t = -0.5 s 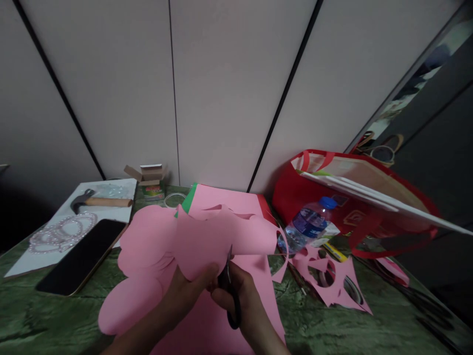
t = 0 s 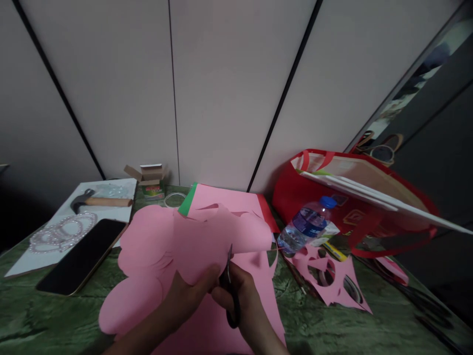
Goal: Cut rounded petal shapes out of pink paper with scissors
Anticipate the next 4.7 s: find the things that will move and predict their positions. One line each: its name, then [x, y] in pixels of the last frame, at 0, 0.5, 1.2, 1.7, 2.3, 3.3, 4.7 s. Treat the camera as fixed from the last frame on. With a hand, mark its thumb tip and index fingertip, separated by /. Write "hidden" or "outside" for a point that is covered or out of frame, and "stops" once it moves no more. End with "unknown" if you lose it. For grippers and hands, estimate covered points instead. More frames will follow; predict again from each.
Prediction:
left hand: [216, 265]/[215, 278] [218, 264]/[217, 285] [217, 263]/[218, 287] [212, 262]/[207, 277] [208, 255]/[208, 258] [215, 265]/[216, 269] [215, 266]/[215, 279]
right hand: [212, 291]/[220, 287] [211, 290]/[217, 286] [208, 291]/[215, 287] [209, 292]/[215, 288] [210, 292]/[215, 293] [207, 300]/[215, 288] [211, 296]/[216, 290]

